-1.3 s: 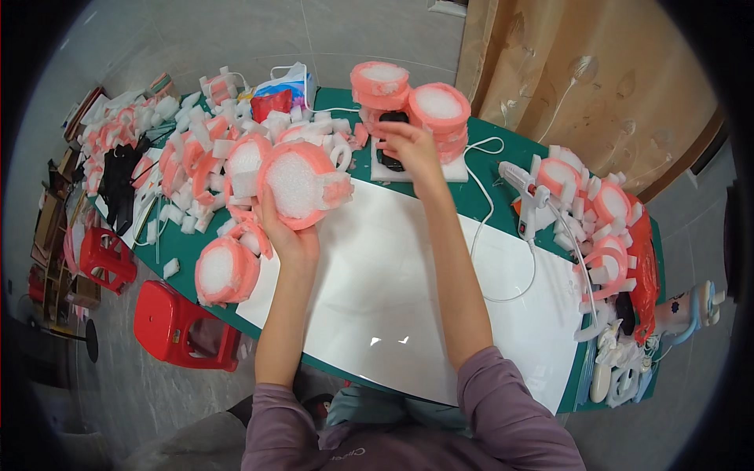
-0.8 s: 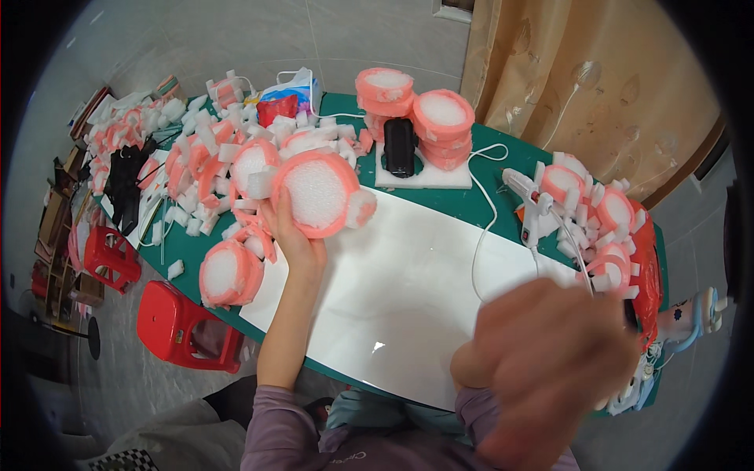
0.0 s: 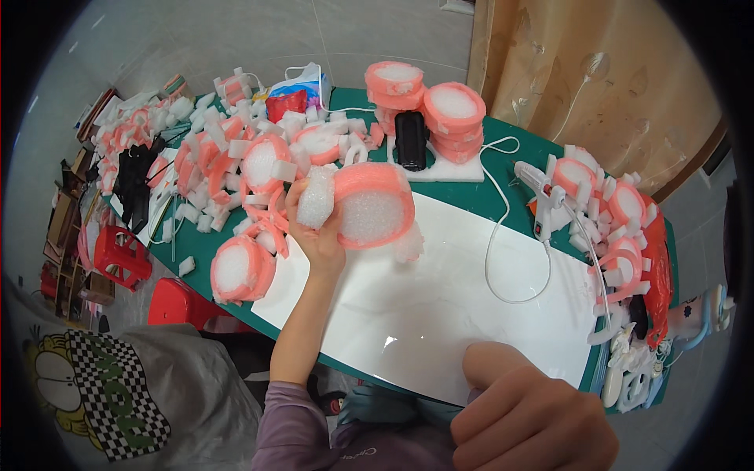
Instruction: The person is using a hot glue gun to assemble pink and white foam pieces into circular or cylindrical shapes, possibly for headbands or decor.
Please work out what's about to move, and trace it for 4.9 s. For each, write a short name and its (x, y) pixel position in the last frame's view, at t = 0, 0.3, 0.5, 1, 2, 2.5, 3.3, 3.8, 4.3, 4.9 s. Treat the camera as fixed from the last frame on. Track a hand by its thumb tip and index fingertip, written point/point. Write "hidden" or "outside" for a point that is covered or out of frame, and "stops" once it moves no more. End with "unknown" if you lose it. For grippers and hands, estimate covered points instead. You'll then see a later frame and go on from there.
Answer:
pink foam ring with white center and tabs: (370, 207) (343, 216) (346, 214) (347, 216) (348, 212) (346, 210) (347, 209) (357, 212) (383, 211) (385, 211)
white hot glue gun: (541, 192) (541, 192) (541, 192) (541, 192) (541, 192) (541, 192) (541, 192) (541, 192) (541, 192) (526, 188)
left hand: (326, 209)/(294, 186) (315, 214)/(290, 187) (316, 211)/(293, 184) (317, 208)/(295, 181) (374, 216)/(338, 174) (359, 206)/(321, 166) (359, 207)/(327, 167) (365, 212)/(337, 166) (376, 228)/(362, 187) (376, 216)/(370, 187)
right hand: outside outside/(499, 467) outside/(527, 460) outside/(527, 467) (369, 217)/(349, 182) (377, 204)/(357, 176) (368, 204)/(368, 188) (373, 193)/(383, 192) (434, 246)/(433, 237) (528, 209)/(539, 201)

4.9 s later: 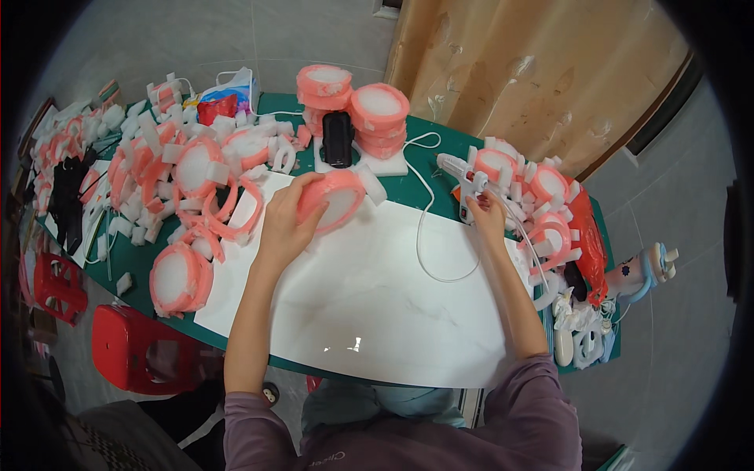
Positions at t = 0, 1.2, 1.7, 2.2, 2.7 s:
white hot glue gun: (464, 179) (412, 207) (407, 204) (411, 210) (442, 204)
left hand: (323, 207)/(317, 178) (334, 220)/(326, 201) (334, 218)/(325, 201) (334, 217)/(324, 201) (324, 213)/(312, 197)
right hand: (467, 199)/(477, 191) (405, 234)/(409, 233) (402, 235)/(411, 227) (406, 242)/(416, 236) (428, 231)/(432, 227)

